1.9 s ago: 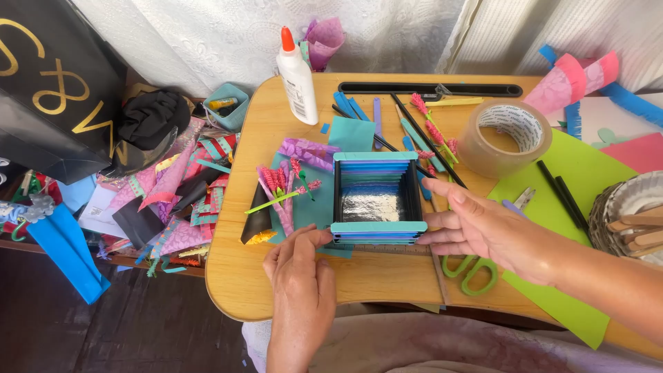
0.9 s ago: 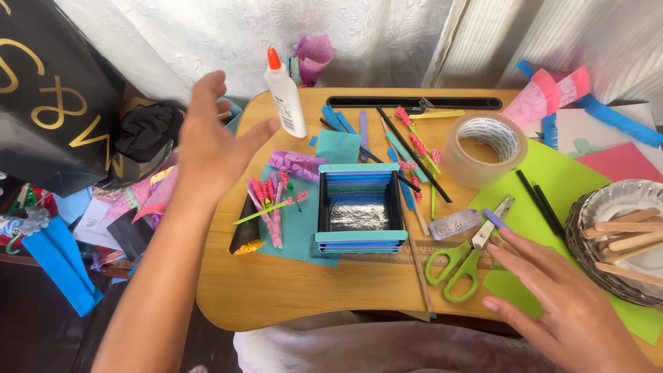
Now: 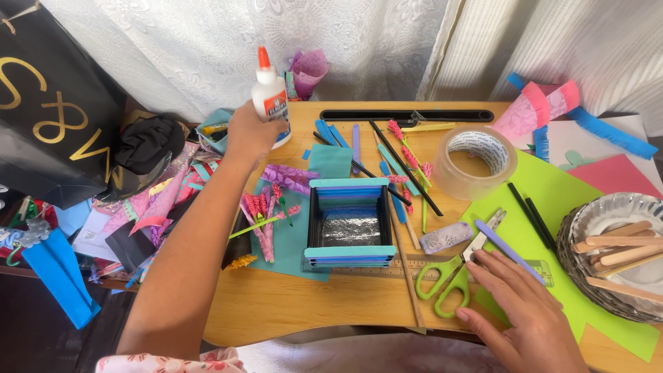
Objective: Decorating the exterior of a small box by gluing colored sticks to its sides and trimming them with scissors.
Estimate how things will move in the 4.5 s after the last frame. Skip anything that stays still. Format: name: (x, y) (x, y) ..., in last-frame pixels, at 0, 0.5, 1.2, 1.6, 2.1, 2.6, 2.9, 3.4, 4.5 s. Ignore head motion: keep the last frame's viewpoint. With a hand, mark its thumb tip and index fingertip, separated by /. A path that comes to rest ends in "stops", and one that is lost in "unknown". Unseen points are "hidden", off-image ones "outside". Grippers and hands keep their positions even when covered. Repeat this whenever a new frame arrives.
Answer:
white glue bottle: (271, 102) (270, 86) (289, 84) (361, 111) (357, 110) (358, 112) (357, 110) (357, 112) (360, 173)
left hand: (284, 125)/(276, 113) (278, 114)/(254, 91) (285, 73)/(279, 68) (383, 120)/(367, 105) (377, 114)/(360, 104) (379, 114)/(362, 105) (378, 114)/(363, 104) (377, 116)/(361, 102) (380, 184)/(367, 160)

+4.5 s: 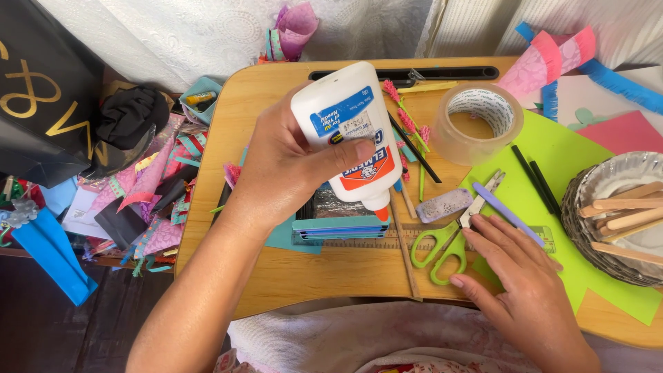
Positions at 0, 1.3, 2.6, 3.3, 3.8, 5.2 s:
white glue bottle: (348, 135) (223, 77) (221, 82) (208, 145) (216, 151) (228, 56)
left hand: (370, 147)/(355, 119) (215, 69)/(217, 54) (242, 80)/(220, 67) (227, 145)/(221, 131) (239, 152)/(233, 139) (273, 90)/(269, 79)

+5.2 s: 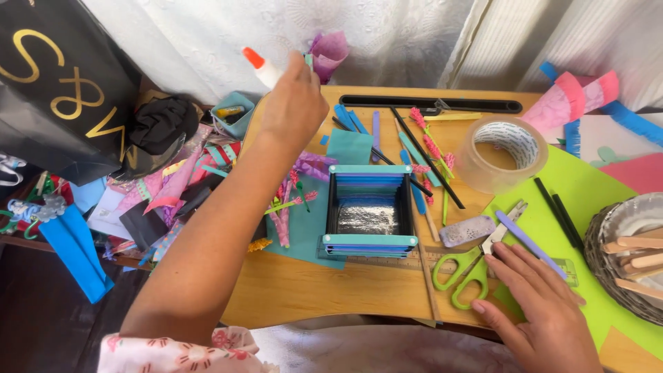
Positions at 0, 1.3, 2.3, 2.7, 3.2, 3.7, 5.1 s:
white glue bottle: (269, 77) (289, 78) (286, 77) (297, 99) stops
short black stick: (554, 210) (554, 210) (554, 210) (554, 210) (554, 210) (554, 210) (565, 234)
left hand: (307, 109)/(303, 99) (306, 111)/(305, 110) (304, 106)/(307, 109) (308, 122)/(314, 125) (379, 305)/(379, 301) (393, 293)/(391, 293) (395, 297)/(388, 292)
right hand: (477, 306)/(485, 256) (477, 305)/(488, 259) (478, 304)/(489, 257) (476, 303)/(486, 256) (476, 303)/(486, 256) (478, 301)/(485, 253) (558, 194)/(557, 190)

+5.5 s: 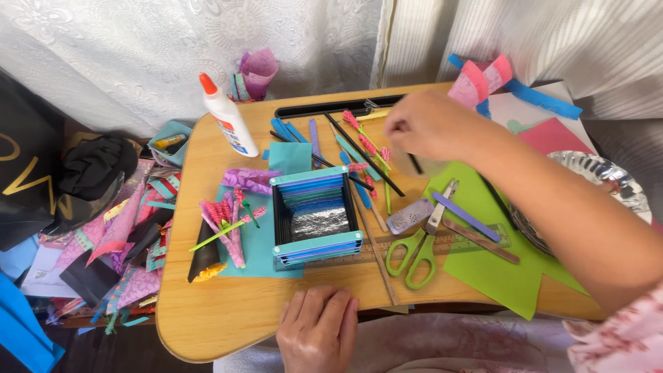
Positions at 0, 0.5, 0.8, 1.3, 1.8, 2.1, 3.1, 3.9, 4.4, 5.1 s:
green-handled scissors: (426, 233) (426, 233) (426, 233) (426, 233) (426, 233) (426, 233) (426, 233) (426, 233) (429, 230) (428, 256)
long black stick: (365, 154) (365, 154) (364, 153) (398, 81) (493, 210) (504, 129) (515, 134) (505, 133) (504, 133) (490, 169)
short black stick: (413, 161) (352, 142) (353, 144) (424, 100) (468, 249) (491, 169) (478, 180) (474, 175) (478, 174) (462, 211)
left hand: (355, 294)/(348, 293) (350, 295)/(346, 296) (350, 297)/(346, 296) (418, 344)/(407, 337) (499, 171)/(514, 195) (501, 134)/(494, 145) (503, 149)/(490, 153) (475, 166)/(482, 156) (414, 264)/(414, 284) (406, 296)/(420, 291)
right hand: (392, 136)/(389, 144) (343, 126)/(351, 125) (338, 132)/(350, 123) (389, 60)/(398, 59) (482, 263)/(480, 238) (500, 174)/(501, 167) (477, 182)/(471, 169) (475, 181)/(469, 172) (475, 183)/(473, 180) (462, 221)/(451, 213)

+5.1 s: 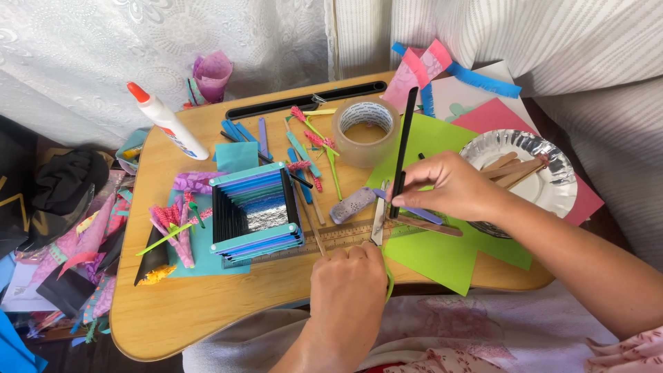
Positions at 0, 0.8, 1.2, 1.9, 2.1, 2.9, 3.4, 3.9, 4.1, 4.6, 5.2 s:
green-handled scissors: (377, 240) (349, 254) (339, 259) (347, 249) (346, 243) (357, 255) (360, 258) (364, 258) (364, 258) (360, 253) (367, 255)
long black stick: (403, 151) (417, 135) (393, 120) (399, 133) (396, 138) (381, 179) (386, 184) (386, 187) (387, 188) (376, 188) (392, 190)
short black stick: (399, 194) (411, 175) (404, 166) (398, 171) (397, 173) (426, 194) (431, 197) (432, 199) (433, 199) (417, 191) (401, 218)
left hand: (353, 280)/(363, 274) (342, 295)/(334, 252) (350, 299)/(331, 257) (339, 287)/(333, 244) (340, 285)/(327, 239) (349, 291)/(344, 248) (369, 300)/(357, 255) (371, 301)/(360, 255) (372, 299)/(363, 256) (370, 292)/(364, 254) (377, 294)/(374, 258)
right hand: (394, 203)/(384, 197) (407, 186)/(398, 176) (399, 174)/(388, 163) (394, 181)/(382, 173) (393, 184)/(381, 177) (424, 206)/(455, 182) (432, 209)/(455, 195) (432, 212)/(452, 198) (432, 211)/(451, 199) (415, 184)/(398, 177) (409, 200)/(379, 194)

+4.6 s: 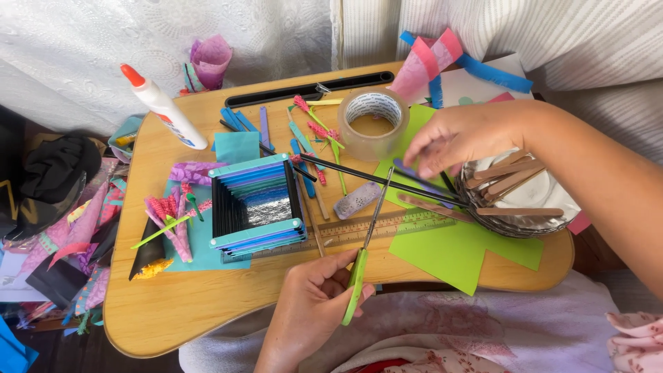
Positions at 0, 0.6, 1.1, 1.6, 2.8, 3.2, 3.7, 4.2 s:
green-handled scissors: (365, 249) (372, 251) (374, 253) (374, 260) (383, 271) (378, 272) (385, 258) (389, 264)
long black stick: (381, 181) (399, 184) (404, 187) (407, 192) (419, 204) (427, 208) (419, 193) (427, 206)
short black stick: (425, 185) (408, 213) stops
left hand: (373, 289)/(367, 249) (381, 291)/(377, 253) (379, 290)/(381, 259) (378, 297)/(375, 264) (386, 305)/(383, 276) (377, 309)/(381, 270) (385, 300)/(384, 255) (392, 302)/(389, 269)
right hand: (422, 177)/(403, 170) (416, 194)/(384, 188) (421, 200)/(390, 190) (425, 206)/(394, 195) (437, 220)/(405, 208) (450, 226)/(410, 204) (450, 214)/(407, 191) (450, 220)/(408, 200)

